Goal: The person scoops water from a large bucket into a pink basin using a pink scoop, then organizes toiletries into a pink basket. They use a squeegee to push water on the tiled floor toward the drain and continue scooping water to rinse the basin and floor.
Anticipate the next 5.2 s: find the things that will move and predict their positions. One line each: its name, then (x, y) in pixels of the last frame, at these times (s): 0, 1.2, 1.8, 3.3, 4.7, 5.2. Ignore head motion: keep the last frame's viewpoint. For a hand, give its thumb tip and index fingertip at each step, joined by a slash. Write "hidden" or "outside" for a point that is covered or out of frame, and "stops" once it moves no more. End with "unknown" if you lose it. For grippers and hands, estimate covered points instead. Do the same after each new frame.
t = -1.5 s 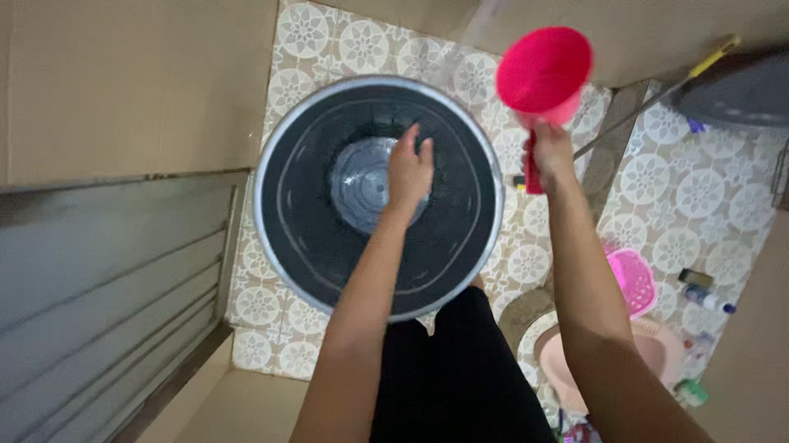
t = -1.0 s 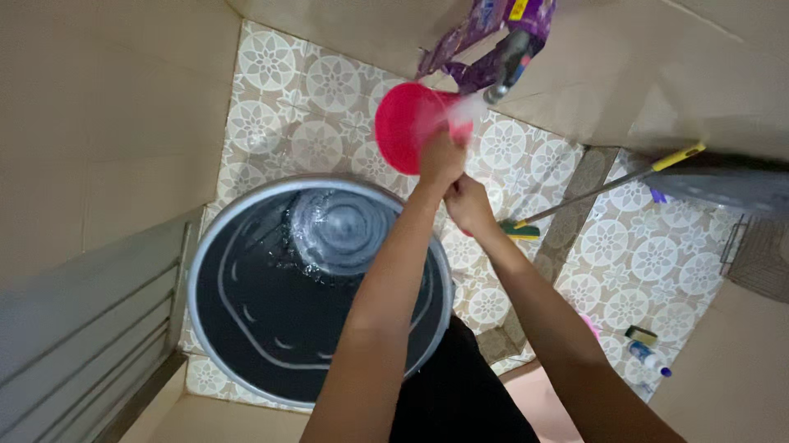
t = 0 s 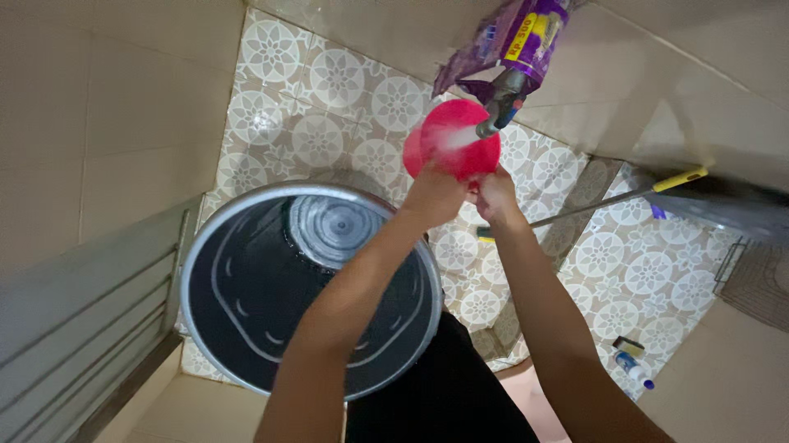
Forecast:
pink water scoop: (454, 143) (452, 119) (423, 110) (468, 157) (763, 382) (674, 289)
metal tap with blue handle: (504, 107) (504, 107) (504, 107) (487, 92) hidden hidden
left hand: (457, 194)/(456, 191) (456, 151)/(456, 158) (438, 138)/(438, 132) (484, 91)/(477, 84) (623, 336)/(622, 321) (572, 306)/(571, 290)
right hand: (471, 171)/(470, 154) (459, 147)/(452, 151) (450, 137)/(441, 143) (465, 225)/(473, 217) (694, 377)/(717, 377) (614, 324)/(656, 314)

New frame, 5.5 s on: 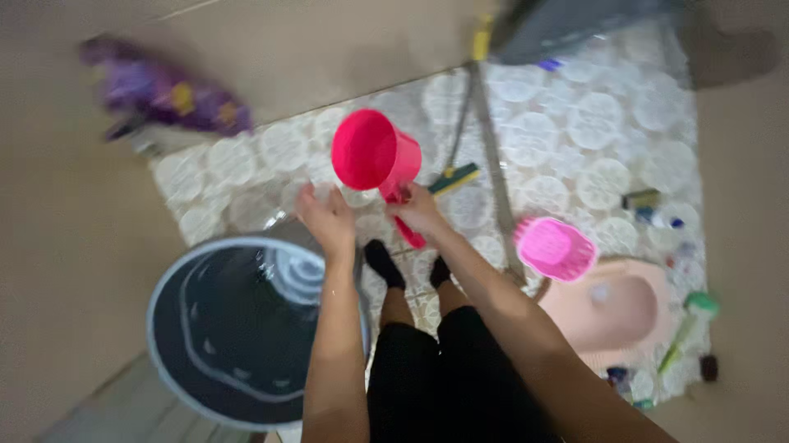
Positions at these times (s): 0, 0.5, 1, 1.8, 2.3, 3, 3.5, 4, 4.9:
pink water scoop: (376, 154) (229, 165) (231, 167) (218, 162) (230, 161) (221, 160) (221, 164) (237, 157) (574, 184)
metal tap with blue handle: (129, 128) (168, 105) hidden hidden hidden hidden (182, 92) (198, 115) (138, 131)
left hand: (335, 188)/(310, 184) (165, 116)/(158, 115) (175, 105)/(181, 106) (183, 101)/(190, 107) (188, 106)/(187, 101) (187, 112)/(192, 109) (196, 111)/(198, 106) (195, 126)/(185, 112) (548, 222)/(540, 196)
right hand: (385, 209)/(392, 196) (269, 215)/(265, 202) (255, 213)/(260, 204) (249, 203)/(249, 204) (261, 201)/(262, 203) (259, 203)/(259, 204) (256, 203)/(255, 205) (278, 206)/(279, 212) (575, 244)/(565, 240)

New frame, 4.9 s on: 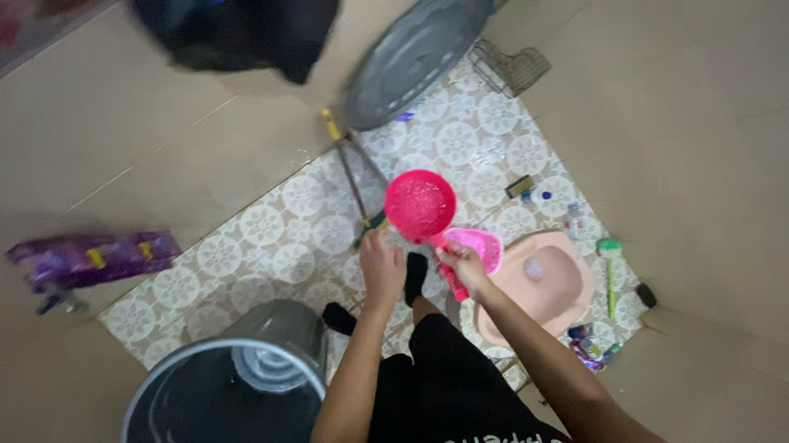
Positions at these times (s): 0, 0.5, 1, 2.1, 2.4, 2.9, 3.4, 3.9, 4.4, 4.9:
pink water scoop: (420, 207) (568, 93) (586, 91) (494, 158) (337, 233) (158, 297) (136, 303) (138, 305) (119, 304) (125, 295)
metal tap with blue handle: (58, 300) (58, 300) (58, 300) (58, 300) (58, 300) (58, 300) (105, 257) (100, 261) (86, 272) (89, 269)
left hand: (398, 244)/(385, 228) (485, 173)/(478, 157) (474, 171)/(469, 159) (436, 215)/(431, 206) (333, 260)/(324, 257) (84, 338)/(64, 342) (119, 261)/(110, 258) (109, 264)/(116, 263) (101, 269)/(104, 257) (104, 265)/(114, 262)
right hand: (439, 249)/(433, 248) (539, 106)/(543, 111) (584, 126)/(585, 128) (500, 206)/(496, 202) (362, 270)/(363, 267) (203, 321)/(207, 318) (173, 326)/(176, 324) (183, 335)/(182, 329) (171, 339)/(168, 327) (184, 334)/(179, 326)

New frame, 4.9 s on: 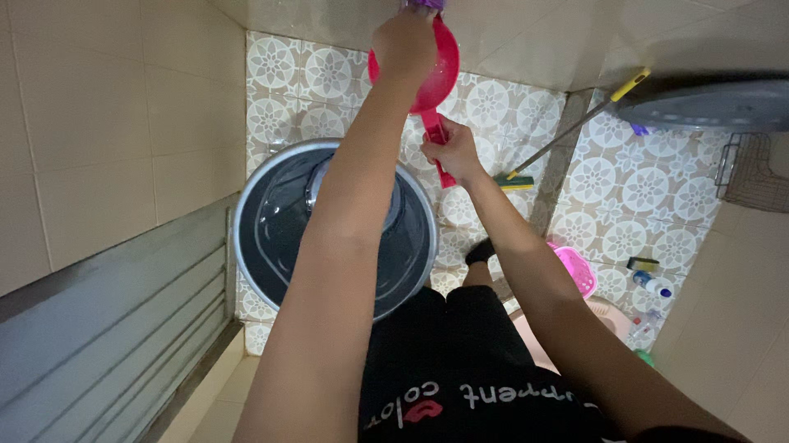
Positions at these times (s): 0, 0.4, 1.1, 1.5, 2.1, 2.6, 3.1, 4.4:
pink water scoop: (419, 69) (424, 71) (428, 79) (429, 76) (428, 82) (431, 80) (423, 83) (670, 386)
metal tap with blue handle: (414, 15) (417, 19) (417, 22) (415, 27) (414, 37) (414, 30) stops
left hand: (425, 24)/(424, 28) (426, 18)/(419, 33) (428, 20)/(418, 37) (423, 30)/(414, 47) (417, 52)/(408, 40) (404, 45)/(409, 30) (430, 88)/(411, 57) (653, 352)/(663, 346)
right hand: (422, 147)/(424, 138) (425, 151)/(423, 133) (428, 153)/(429, 142) (429, 154)/(430, 144) (428, 153)/(429, 146) (430, 155)/(429, 139) (428, 164)/(431, 135) (637, 389)/(632, 396)

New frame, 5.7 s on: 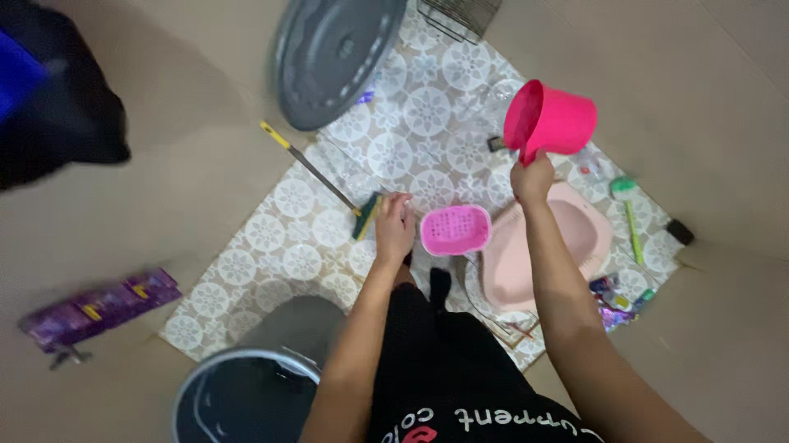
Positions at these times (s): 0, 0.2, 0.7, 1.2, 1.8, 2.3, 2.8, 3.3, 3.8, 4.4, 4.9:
pink water scoop: (549, 122) (519, 75) (539, 105) (730, 157) (521, 217) (348, 320) (265, 348) (255, 309) (254, 284) (353, 206) (493, 98)
large gray bucket: (256, 388) (256, 388) (256, 388) (256, 388) (256, 388) (256, 388) (261, 409) (279, 373) (284, 376) (301, 341) (354, 221)
left hand: (409, 210)/(409, 197) (392, 168)/(391, 156) (456, 145)/(461, 134) (519, 178)/(528, 168) (477, 271)/(476, 259) (360, 380)/(356, 372) outside outside outside (252, 432)/(250, 438) (269, 303)/(265, 315)
right hand: (522, 159)/(526, 153) (499, 122)/(500, 120) (509, 151)/(519, 140) (651, 209)/(687, 185) (506, 273)/(508, 265) (386, 354)/(383, 342) (306, 380)/(301, 367) (285, 344)/(280, 313) (294, 308)/(293, 307) (370, 257)/(369, 255) (479, 162)/(478, 159)

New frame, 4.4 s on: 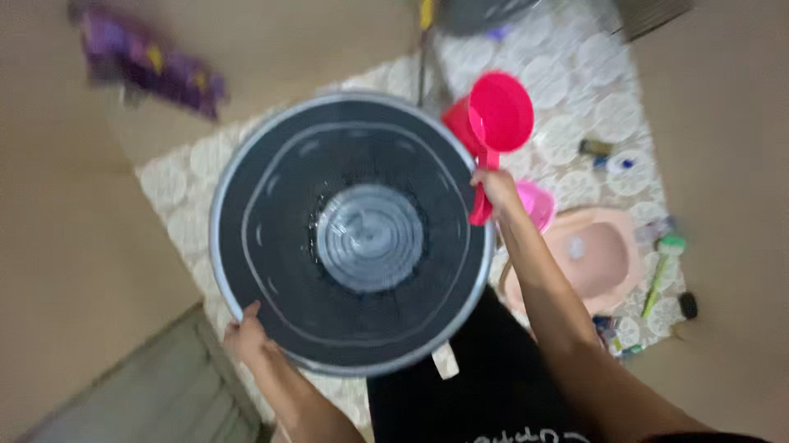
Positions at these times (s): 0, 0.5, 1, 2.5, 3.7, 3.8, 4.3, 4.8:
pink water scoop: (492, 117) (694, 77) (753, 84) (580, 90) (683, 39) (711, 71) (686, 244) (658, 322)
large gray bucket: (353, 234) (476, 137) (553, 91) (645, 0) stops
left hand: (255, 304)/(248, 309) (361, 169)/(350, 180) (438, 76)/(427, 87) (584, 37)/(582, 27) (591, 80)/(596, 98) (589, 127)/(600, 141) (569, 236)/(577, 246) (585, 253)/(586, 262)
right hand: (474, 179)/(474, 177) (637, 136)/(636, 132) (682, 119)/(687, 114) (546, 112)/(559, 108) (649, 106)/(658, 96) (668, 127)/(677, 118) (667, 290)/(646, 285) (649, 323)/(649, 314)

